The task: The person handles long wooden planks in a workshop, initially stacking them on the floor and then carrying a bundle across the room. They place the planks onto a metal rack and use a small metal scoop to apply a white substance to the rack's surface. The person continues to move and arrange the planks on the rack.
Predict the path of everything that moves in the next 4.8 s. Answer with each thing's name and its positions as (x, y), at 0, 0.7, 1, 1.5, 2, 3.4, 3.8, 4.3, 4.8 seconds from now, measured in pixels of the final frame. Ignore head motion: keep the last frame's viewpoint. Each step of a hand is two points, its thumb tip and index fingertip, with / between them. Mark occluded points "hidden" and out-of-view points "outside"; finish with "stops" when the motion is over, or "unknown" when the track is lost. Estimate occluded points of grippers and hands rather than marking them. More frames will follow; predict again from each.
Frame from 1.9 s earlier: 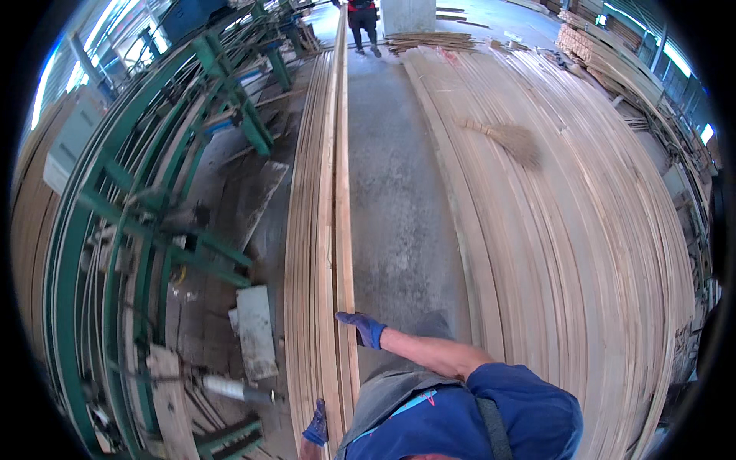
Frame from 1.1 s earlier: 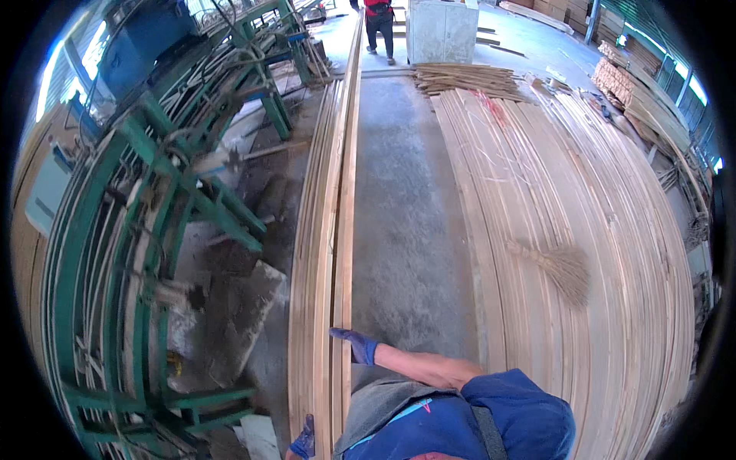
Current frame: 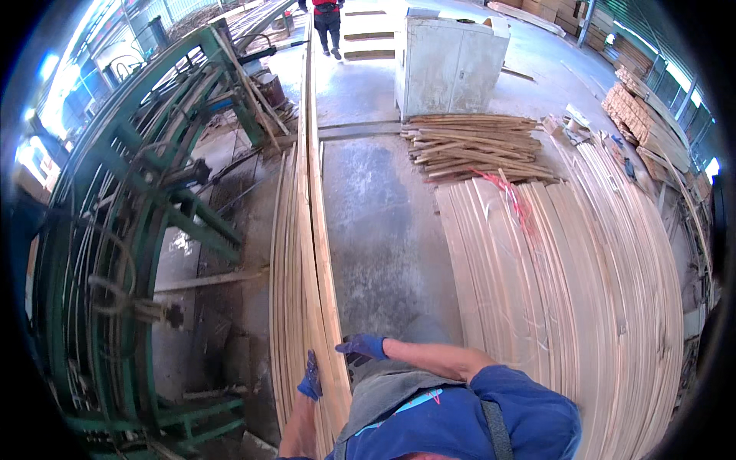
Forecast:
bundle of long wooden strips: (314, 230) (329, 104) (325, 74) (327, 52) (325, 33) (317, 23) (323, 32) (323, 40) (326, 47)
left hand: (309, 353)/(335, 352) (323, 147)/(341, 154) (323, 101)/(340, 109) (337, 89)/(338, 97) (330, 48)/(331, 53) (317, 25)/(318, 28) (321, 29)/(321, 33) (318, 32)/(320, 36) (323, 41)/(323, 45)
right hand: (337, 347)/(340, 350) (338, 130)/(339, 143) (333, 93)/(330, 102) (333, 63)/(330, 69) (332, 40)/(330, 45) (318, 27)/(316, 30) (323, 30)/(323, 33) (322, 39)/(321, 43) (325, 41)/(323, 44)

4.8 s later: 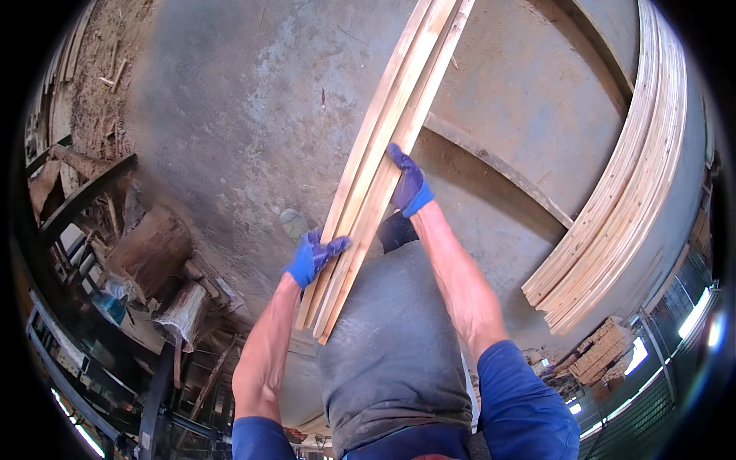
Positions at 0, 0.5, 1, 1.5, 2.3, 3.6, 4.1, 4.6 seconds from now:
bundle of long wooden strips: (386, 144) (395, 137) (390, 109) (429, 48) stops
single thin wooden strip: hidden hidden hidden (368, 40) (385, 39) (385, 39) (385, 39) (376, 20)
left hand: (349, 242)/(344, 238) (372, 186)/(362, 193) (358, 181)/(353, 188) (312, 187)/(314, 192) (303, 270)/(301, 264) (277, 293)/(272, 277) (273, 286)/(268, 269) (285, 311)/(278, 299)
right hand: (392, 146)/(375, 144) (407, 123)/(401, 125) (391, 182)/(386, 181) (385, 236)/(378, 236) (373, 271)/(374, 266) (364, 151)/(382, 148) (345, 147)/(359, 151) (302, 153)/(311, 155)

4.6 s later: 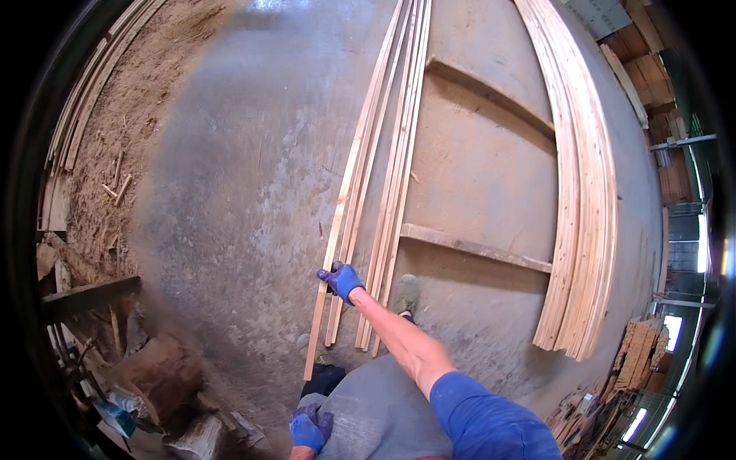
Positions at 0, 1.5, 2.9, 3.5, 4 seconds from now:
single thin wooden strip: (355, 155) (456, 32) outside outside outside
left hand: (329, 415)/(318, 408) outside (175, 181)/(185, 191) (152, 179)/(160, 190) (116, 194)/(115, 206)
right hand: (319, 272)/(326, 275) (399, 214)/(371, 236) (357, 97)/(348, 112) (368, 54)/(357, 67) outside/(292, 10)

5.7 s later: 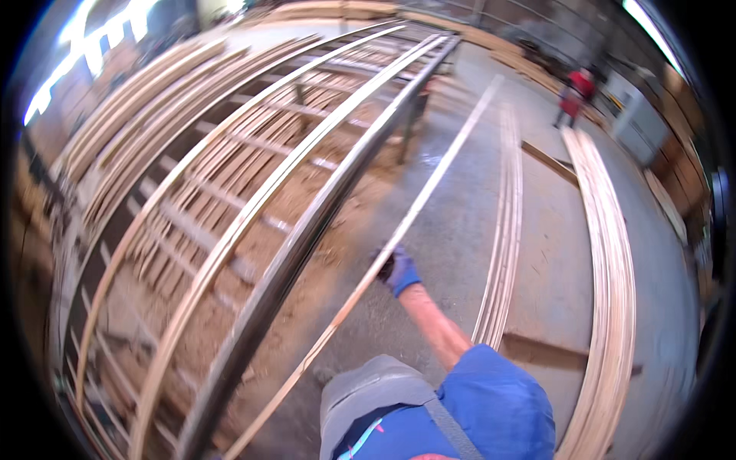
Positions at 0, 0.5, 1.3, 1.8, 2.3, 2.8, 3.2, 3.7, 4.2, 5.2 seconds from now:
single thin wooden strip: (403, 228) (369, 169) (352, 159) (349, 168) (354, 165) (351, 173) (328, 194) stops
set of pale wooden strips: (270, 187) (270, 187) (270, 187) (270, 187) (270, 187) (270, 187) (290, 182) (315, 155) (325, 151) (264, 235)
left hand: (230, 454)/(222, 441) (187, 421)/(181, 408) (204, 377)/(198, 366) (211, 366)/(205, 359) (215, 354)/(211, 353) (212, 343)/(207, 339) (216, 305)/(197, 285) (209, 309)/(197, 297) (207, 308)/(194, 303) (222, 288)/(221, 290)
right hand: (407, 253)/(404, 243) (362, 180)/(348, 180) (339, 171)/(332, 177) (330, 182)/(332, 190) (338, 175)/(341, 182) (340, 183)/(345, 185) (339, 143)/(343, 150) (322, 145)/(335, 149) (328, 144)/(340, 146) (346, 158)/(336, 155)

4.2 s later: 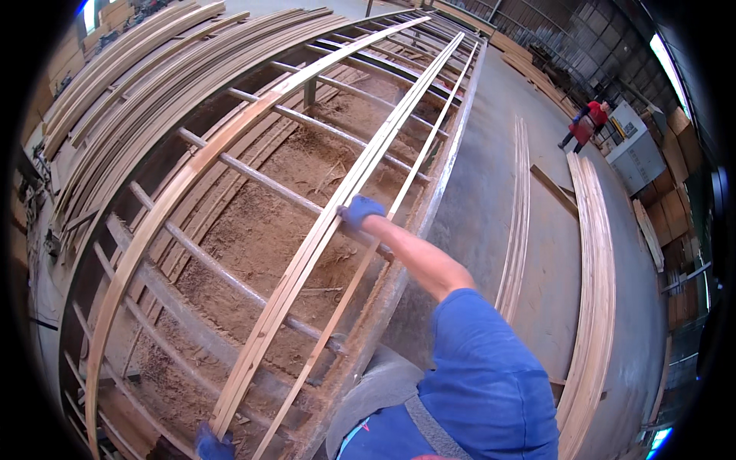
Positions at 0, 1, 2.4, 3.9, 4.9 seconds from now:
single thin wooden strip: (393, 210) (393, 210) (259, 384) (191, 459) (191, 459)
set of pale wooden strips: (333, 215) (263, 318) (234, 332) (166, 436) (166, 436)
left hand: (228, 438)/(209, 431) (243, 425)/(243, 426) (257, 419)/(256, 419) outside outside
right hand: (341, 210)/(355, 208) (364, 229)/(350, 224) (274, 281)/(270, 269) outside unknown

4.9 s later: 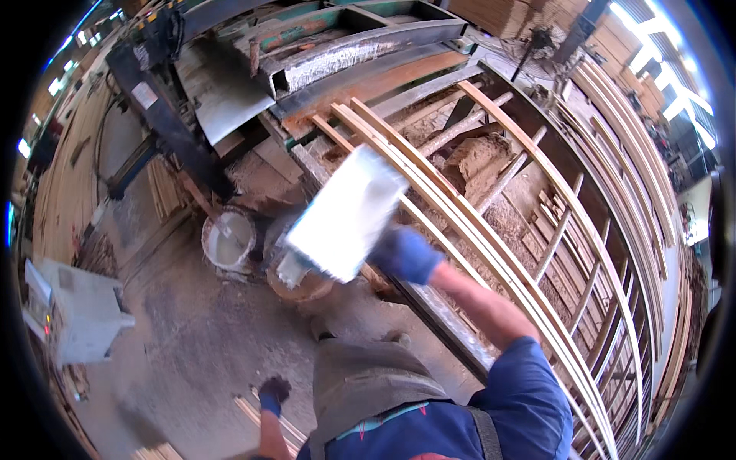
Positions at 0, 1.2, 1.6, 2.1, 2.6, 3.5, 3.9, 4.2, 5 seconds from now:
rectangular metal glue scoop: (345, 213) (369, 93) (500, 234) (392, 133) (358, 107) (547, 295) (584, 352) (600, 390) (617, 437)
left hand: (274, 377)/(282, 376) (305, 279)/(316, 276) (334, 147)/(343, 161) (276, 157)/(299, 155) (291, 289)/(308, 293) (392, 361)/(393, 363) (426, 447)/(423, 445) outside outside
right hand: (371, 249)/(375, 246) (373, 107)/(382, 119) (511, 257)/(513, 261) (402, 150)/(408, 153) (368, 127)/(373, 127) (549, 318)/(545, 311) (582, 368)/(579, 366) (597, 402)/(595, 396) (613, 442)/(613, 439)

